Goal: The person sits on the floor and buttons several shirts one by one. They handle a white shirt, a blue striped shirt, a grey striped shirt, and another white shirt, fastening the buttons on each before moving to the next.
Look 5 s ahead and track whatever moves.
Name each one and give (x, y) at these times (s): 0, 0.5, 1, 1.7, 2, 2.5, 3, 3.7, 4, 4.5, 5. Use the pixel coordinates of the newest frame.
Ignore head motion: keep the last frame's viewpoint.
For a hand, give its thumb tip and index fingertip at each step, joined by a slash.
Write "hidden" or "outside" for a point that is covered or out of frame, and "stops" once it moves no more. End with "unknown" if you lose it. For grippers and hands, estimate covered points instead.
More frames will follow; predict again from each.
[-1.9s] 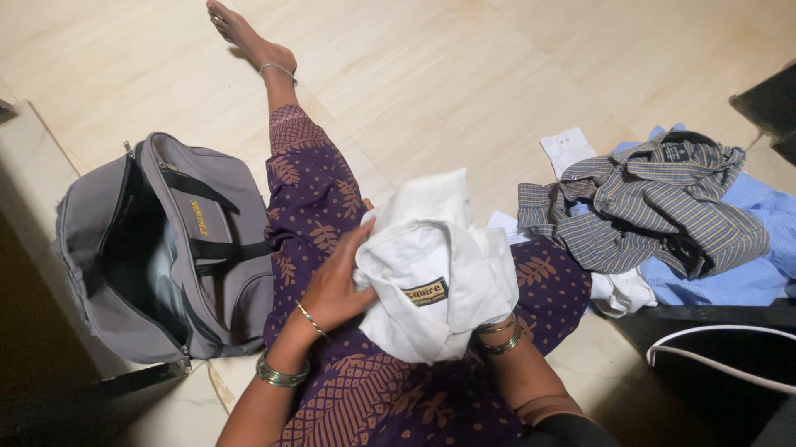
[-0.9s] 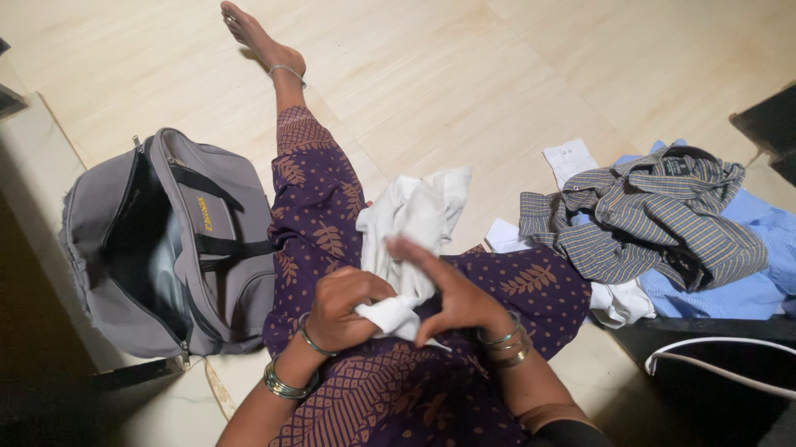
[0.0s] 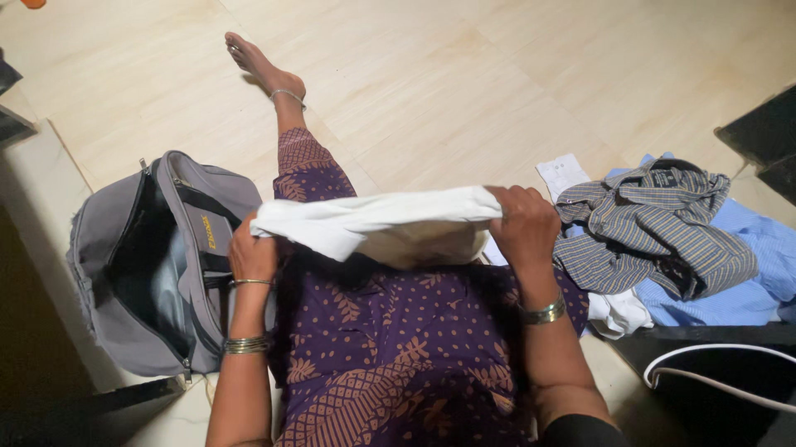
white button-up shirt: (386, 221) (389, 210) (390, 157) (432, 178) (430, 170) (436, 169) (433, 166) (426, 168) stops
left hand: (268, 220)/(269, 217) (306, 164)/(292, 148) (348, 70)/outside (381, 239)/(372, 215) (438, 257)/(430, 255) (428, 265)/(418, 271) (412, 239)/(418, 241) (409, 247)/(406, 250) (408, 241)/(404, 245) (405, 248)/(404, 249) (408, 251)/(408, 249)
right hand: (502, 210)/(489, 187) (570, 64)/(586, 25) (488, 98)/(529, 55) (429, 261)/(443, 236) (434, 261)/(444, 253) (438, 256)/(443, 248) (420, 238)/(426, 233) (414, 246)/(418, 242) (413, 242)/(417, 244) stops

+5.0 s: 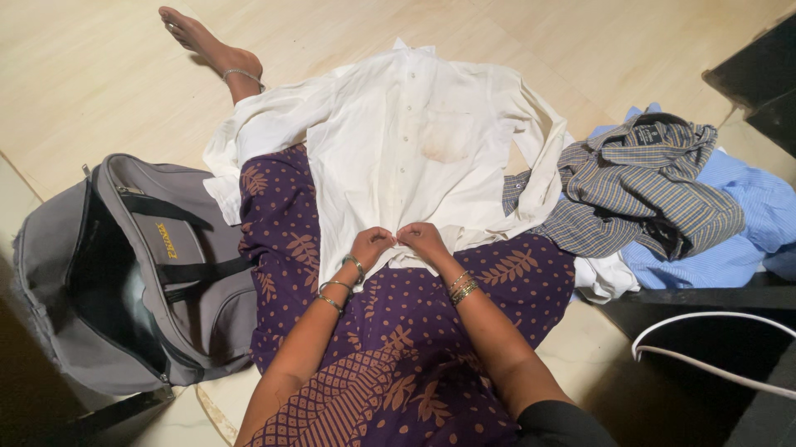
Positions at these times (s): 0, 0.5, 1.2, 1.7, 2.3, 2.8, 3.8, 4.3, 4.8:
white button-up shirt: (403, 151) (400, 154) (399, 164) (398, 165) (397, 165) (390, 168) (393, 172) (394, 173) (392, 178)
left hand: (393, 241)/(392, 239) (382, 223)/(385, 224) (389, 230)/(386, 227) (384, 228)/(386, 228) (394, 233)/(397, 231) (387, 223)/(384, 226) (386, 228)/(380, 228) (388, 228)/(381, 225) (398, 240)/(397, 234)
right hand: (399, 236)/(398, 237) (387, 240)/(397, 249) (392, 234)/(396, 234) (396, 231)/(402, 220) (413, 226)/(413, 196) (385, 246)/(383, 238) (392, 231)/(393, 227) (391, 230)/(390, 230) (397, 221)/(400, 233)

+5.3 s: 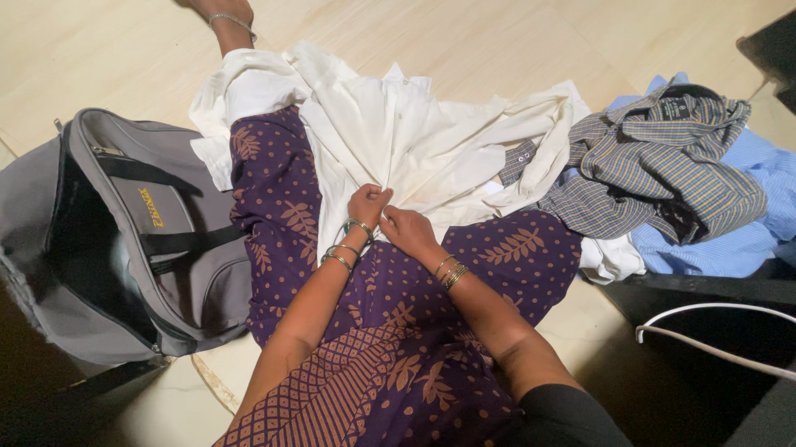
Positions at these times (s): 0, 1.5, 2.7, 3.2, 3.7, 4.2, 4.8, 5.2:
white button-up shirt: (391, 154) (394, 167) (393, 167) (394, 168) (395, 171) (393, 175) stops
left hand: (390, 190)/(382, 193) (396, 205)/(393, 203) (390, 196)/(390, 193) (391, 198)/(386, 194) (401, 210)/(401, 207) (391, 195)/(382, 191) (388, 204)/(381, 202) (385, 198)/(382, 193)
right hand: (380, 220)/(390, 223) (398, 197)/(402, 208) (394, 194)/(398, 192) (395, 202)/(394, 197) (406, 189)/(403, 198) (383, 217)/(384, 213) (391, 203)/(395, 200) (393, 204)/(391, 199)

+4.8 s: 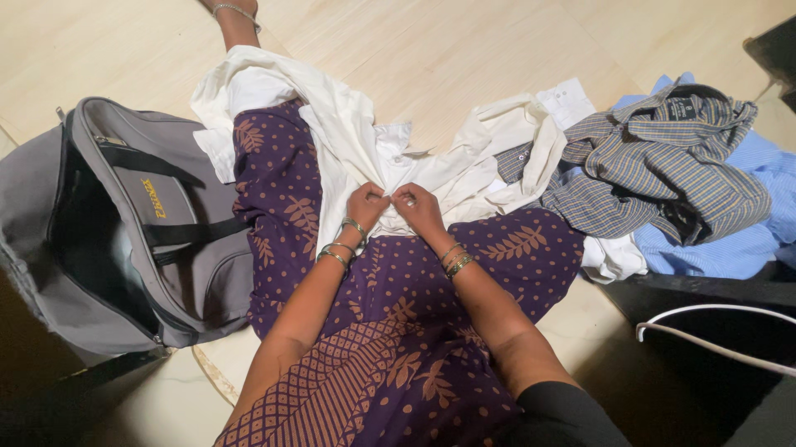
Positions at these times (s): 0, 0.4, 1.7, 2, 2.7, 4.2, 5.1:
left hand: (390, 199)/(382, 197) (387, 193)/(384, 188) (391, 195)/(388, 193) (388, 196)/(384, 194) (393, 198)/(388, 196) (378, 191)/(377, 180) (377, 189)/(381, 186)

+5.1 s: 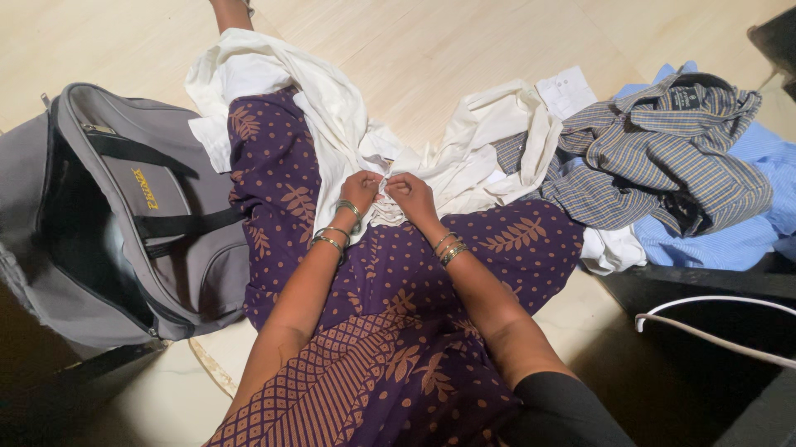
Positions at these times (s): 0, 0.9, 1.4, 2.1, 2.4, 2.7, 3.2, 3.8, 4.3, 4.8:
left hand: (376, 183)/(380, 180) (380, 182)/(381, 180) (379, 183)/(380, 181) (381, 183)/(378, 183) (381, 188)/(379, 183) (382, 188)/(379, 183) (380, 187)/(376, 176) (377, 187)/(376, 178) (289, 107)/(278, 100) (257, 85)/(239, 78)
right hand: (388, 189)/(389, 183) (393, 182)/(397, 180) (393, 182)/(390, 182) (385, 190)/(388, 187) (386, 192)/(388, 190) (386, 194)/(387, 191) (388, 196)/(392, 190) (388, 189)/(389, 189) (389, 194)/(405, 168) (394, 185)/(405, 158)

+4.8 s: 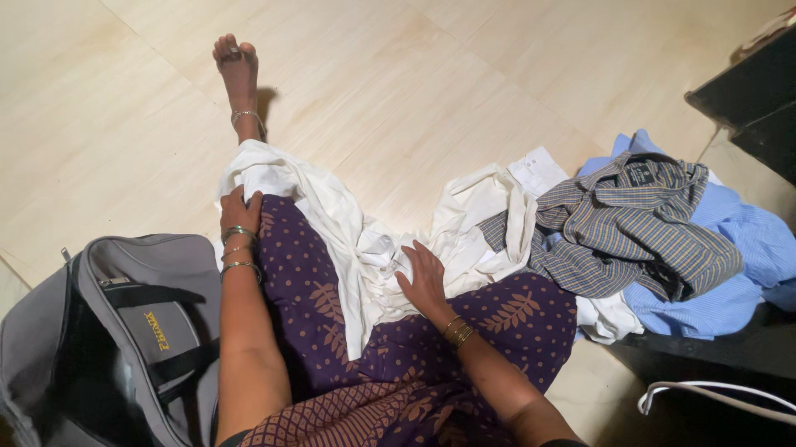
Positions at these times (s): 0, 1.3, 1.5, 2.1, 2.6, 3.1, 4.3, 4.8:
white button-up shirt: (391, 251) (389, 257) (393, 258) (393, 255) (389, 254) (390, 259) (447, 266) (677, 250)
grey duffel bag: (112, 348) (112, 348) (112, 348) (112, 348) (112, 348) (112, 348) (112, 348) (131, 374)
left hand: (257, 190)/(239, 184) (285, 227)/(262, 240) (300, 227)/(258, 211) (287, 232)/(263, 243) (290, 231)/(258, 230) (277, 262)/(266, 245) (351, 313)/(341, 287) (311, 351)/(257, 328)
right hand: (397, 274)/(406, 246) (392, 277)/(400, 253) (393, 276)/(401, 253) (393, 276)/(401, 253) (391, 276)/(400, 253) (384, 277)/(404, 238) (473, 279)/(478, 265) (700, 245)/(739, 238)

